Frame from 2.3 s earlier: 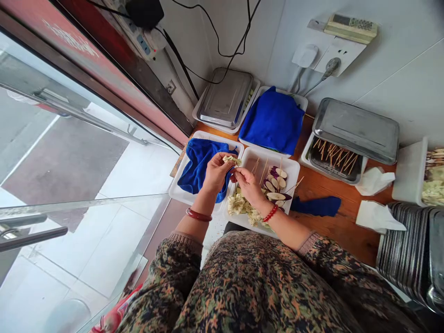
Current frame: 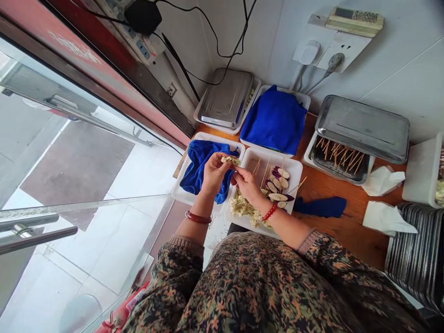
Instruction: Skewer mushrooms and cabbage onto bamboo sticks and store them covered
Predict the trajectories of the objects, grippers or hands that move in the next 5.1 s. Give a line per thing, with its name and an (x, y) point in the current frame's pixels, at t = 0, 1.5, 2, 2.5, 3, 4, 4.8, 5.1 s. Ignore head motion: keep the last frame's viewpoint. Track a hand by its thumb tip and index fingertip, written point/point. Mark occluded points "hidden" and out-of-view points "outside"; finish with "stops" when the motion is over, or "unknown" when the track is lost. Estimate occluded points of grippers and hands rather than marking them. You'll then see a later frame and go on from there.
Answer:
cauliflower skewer: (231, 161) (231, 162) (231, 162) (234, 162) (236, 163) (240, 165) stops
left hand: (233, 161)/(228, 159) (234, 160)/(232, 158) (236, 161)/(233, 159) (239, 162)/(237, 159) (242, 163)/(238, 152) (248, 164)/(244, 161) stops
right hand: (233, 173)/(225, 168) (231, 170)/(227, 174) (232, 172)/(229, 176) (235, 172)/(231, 176) (236, 174)/(232, 177) (241, 174)/(235, 177) stops

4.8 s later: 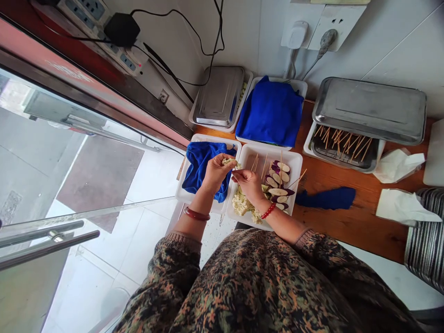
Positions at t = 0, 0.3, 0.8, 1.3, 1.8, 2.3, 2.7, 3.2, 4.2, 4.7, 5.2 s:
cauliflower skewer: (231, 164) (233, 163) (235, 166) (237, 169) (232, 163) (231, 169) (229, 170) (230, 171) (245, 159) (242, 163) (239, 174)
left hand: (238, 163)/(235, 160) (240, 163)/(237, 161) (239, 166)/(238, 163) (240, 169)/(239, 162) (235, 161)/(233, 155) (234, 170)/(230, 162) (232, 171)/(227, 161) (229, 167)/(225, 157) (247, 172)/(247, 174) (246, 172)/(247, 175) (241, 178)/(237, 169)
right hand: (232, 172)/(230, 175) (233, 172)/(231, 176) (234, 174)/(233, 178) (236, 177)/(236, 180) (235, 178)/(233, 181) (243, 172)/(239, 170) (235, 170)/(230, 167) (232, 171)/(232, 169) unknown

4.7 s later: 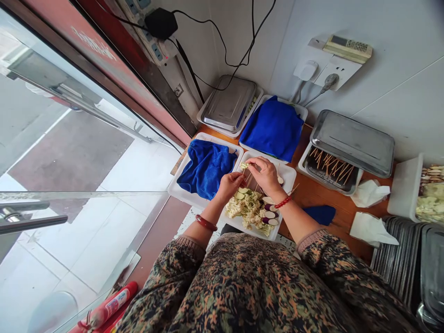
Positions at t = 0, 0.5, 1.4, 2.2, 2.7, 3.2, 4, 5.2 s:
cauliflower skewer: (245, 167) (239, 177) (242, 190) hidden hidden hidden hidden hidden
left hand: (247, 176)/(247, 180) (242, 181)/(238, 172) (237, 194)/(241, 195) (231, 195)/(232, 191) (244, 186)/(244, 187) (246, 183)/(243, 178) (240, 187)/(240, 187) unknown
right hand: (250, 165)/(245, 164) (246, 176)/(244, 162) (248, 189)/(245, 180) (288, 193)/(283, 189) (293, 206)/(287, 200) (294, 205)/(288, 201) (294, 208)/(288, 204) (286, 206)/(280, 202)

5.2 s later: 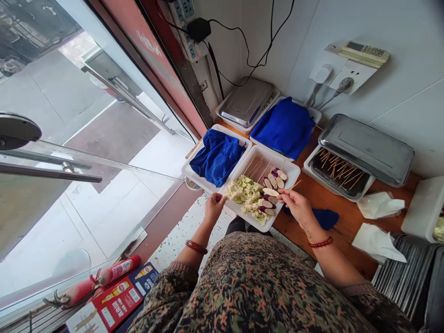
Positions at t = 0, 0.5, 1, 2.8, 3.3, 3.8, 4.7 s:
dark blue cloth: (325, 219) (325, 219) (325, 219) (259, 215) (279, 220) (258, 223) (261, 179)
right hand: (281, 194)/(277, 192) (286, 197)/(281, 195) (289, 199)/(285, 195) (271, 235)/(263, 226) unknown

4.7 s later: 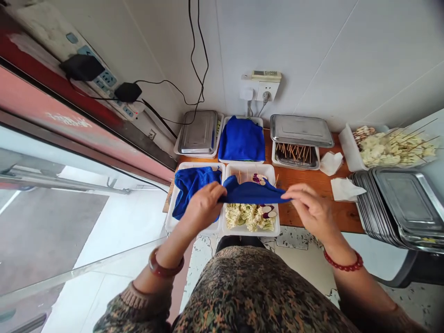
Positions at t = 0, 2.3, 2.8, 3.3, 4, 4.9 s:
dark blue cloth: (253, 192) (236, 208) stops
small steel tray lid: (198, 131) (198, 131) (195, 133) (194, 133) (234, 153) (198, 139)
right hand: (292, 199)/(280, 200) (239, 196)/(239, 185) (217, 160)/(214, 152) (203, 138)/(205, 137) (243, 161)/(248, 159) (211, 142)/(215, 142)

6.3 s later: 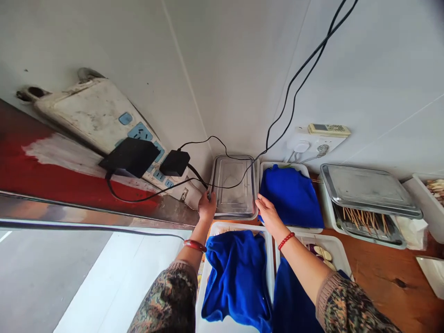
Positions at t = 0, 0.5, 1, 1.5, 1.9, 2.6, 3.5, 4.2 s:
bright blue crumpled towel: (237, 277) (237, 277) (238, 273) (240, 275) (251, 291) (253, 291) (268, 292) (266, 297)
left hand: (213, 193)/(212, 192) (217, 188)/(216, 188) (215, 225)/(213, 218) (214, 249)/(214, 249) (235, 311)/(242, 311) (226, 311)/(228, 312) outside outside

